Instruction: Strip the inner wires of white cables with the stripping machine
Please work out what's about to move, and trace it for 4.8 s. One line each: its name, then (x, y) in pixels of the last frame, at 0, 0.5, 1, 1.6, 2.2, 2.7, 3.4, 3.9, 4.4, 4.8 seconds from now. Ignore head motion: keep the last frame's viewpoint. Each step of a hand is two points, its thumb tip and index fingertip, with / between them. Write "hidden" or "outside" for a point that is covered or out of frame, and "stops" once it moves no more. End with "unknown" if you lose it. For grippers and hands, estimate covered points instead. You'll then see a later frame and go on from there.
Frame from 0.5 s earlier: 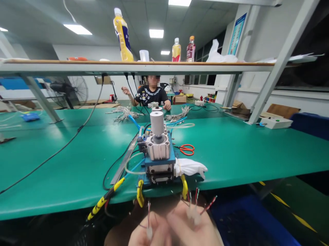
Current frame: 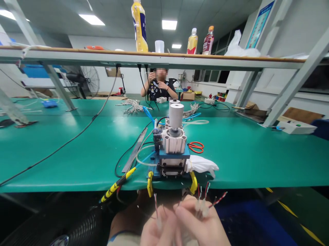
pair of white cables: (166, 224) (172, 223) (171, 221) (165, 204) (167, 206) (167, 205) (167, 204) (167, 205) (167, 214) (172, 225)
bundle of white cables: (203, 208) (206, 208) (197, 199) (233, 190) (236, 184) (237, 185) (235, 185) (235, 185) (223, 200) (204, 200)
right hand: (174, 207)/(177, 220) (181, 210)/(190, 224) (176, 197)/(181, 205) (224, 168)/(224, 178) (231, 167)/(230, 174) (230, 168)/(230, 174) (227, 167)/(229, 174) (227, 167)/(229, 174) (203, 191)/(202, 192) (180, 204)/(183, 209)

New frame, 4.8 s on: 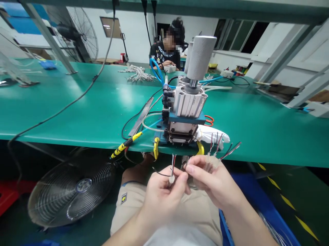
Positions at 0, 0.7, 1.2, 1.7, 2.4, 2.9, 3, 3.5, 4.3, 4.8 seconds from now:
pair of white cables: (176, 181) (173, 179) (171, 175) (172, 176) (174, 165) stops
bundle of white cables: (213, 164) (212, 164) (206, 162) (210, 165) (230, 175) (227, 178) (227, 178) (227, 179) (229, 180) (231, 183)
left hand: (185, 172)/(189, 188) (186, 171)/(183, 178) (180, 169)/(178, 176) (184, 170)/(180, 177) (176, 149)/(179, 156) (175, 142)/(178, 150) stops
right hand: (187, 165)/(188, 170) (181, 167)/(186, 172) (180, 162)/(183, 171) (179, 165)/(183, 179) (204, 166)/(199, 167) (203, 170)/(199, 172) (203, 171)/(198, 173) (203, 172)/(198, 174) (204, 172)/(199, 175) (205, 174)/(199, 177)

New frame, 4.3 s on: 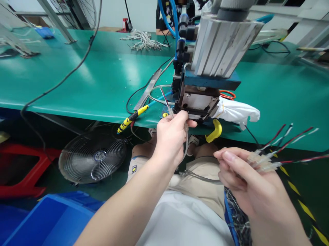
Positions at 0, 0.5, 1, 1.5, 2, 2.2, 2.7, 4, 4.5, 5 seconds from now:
pair of white cables: (186, 139) (185, 140) (184, 155) (183, 164) (186, 166) (186, 167) (188, 167) hidden hidden (104, 61)
bundle of white cables: (262, 163) (264, 168) (254, 163) (237, 157) (245, 159) (250, 158) (256, 160) (250, 171) (227, 170) (215, 170)
left hand: (186, 115)/(191, 124) (187, 116)/(191, 124) (187, 132)/(187, 141) (196, 150)/(192, 161) (206, 158)/(199, 164) (197, 153)/(196, 160) (205, 156)/(201, 168) unknown
right hand: (224, 152)/(216, 154) (226, 154)/(216, 157) (216, 152)/(208, 155) (197, 151)/(190, 151) (199, 149)/(199, 160) (201, 150)/(201, 156) (203, 149)/(203, 163) (224, 156)/(205, 160) (218, 165)/(196, 171) unknown

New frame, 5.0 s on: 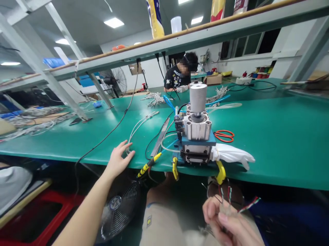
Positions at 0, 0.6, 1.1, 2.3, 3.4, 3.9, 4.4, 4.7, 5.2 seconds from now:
bundle of white cables: (222, 215) (213, 215) (231, 213) (238, 218) (248, 219) (236, 213) (239, 211) (237, 215) (250, 236)
single white cable: hidden (206, 211) (184, 209) (202, 217) (204, 220) (203, 220) (206, 226) (205, 224) (200, 217)
left hand: (136, 148)/(133, 142) (205, 209)/(208, 208) (184, 194)/(190, 198) (208, 218)/(198, 218) (207, 216)/(198, 217) (203, 220)/(201, 222) (202, 218)/(201, 225) (200, 212)/(198, 223) (198, 206)/(197, 213)

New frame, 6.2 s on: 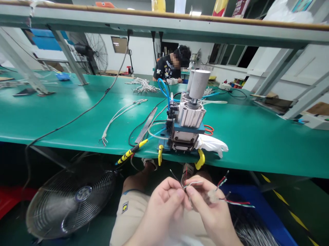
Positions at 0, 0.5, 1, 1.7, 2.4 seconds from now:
bundle of white cables: (214, 197) (224, 186) (225, 193) (220, 197) (218, 215)
single white cable: (184, 195) (180, 193) (175, 189) (176, 192) (178, 197)
left hand: (185, 186)/(180, 194) (181, 185)/(176, 192) (175, 181)/(173, 183) (185, 187)/(181, 185) (184, 191)/(184, 190)
right hand: (188, 185)/(185, 187) (198, 177)/(201, 182) (199, 183)/(195, 185) (194, 186)/(186, 185) (188, 197)/(180, 188)

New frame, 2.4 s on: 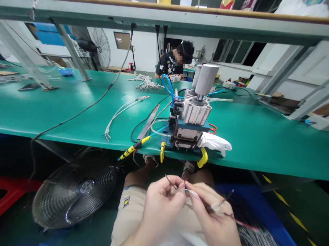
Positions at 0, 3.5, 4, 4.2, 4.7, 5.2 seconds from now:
bundle of white cables: (221, 213) hidden hidden hidden (235, 215) (222, 193)
single white cable: (180, 193) (184, 229) (183, 231) (183, 232) (171, 187) (181, 191)
left hand: (187, 188)/(187, 187) (190, 217)/(192, 225) (184, 216)/(189, 226) (184, 215)/(188, 225) (181, 180)/(177, 181) (180, 182)/(186, 179)

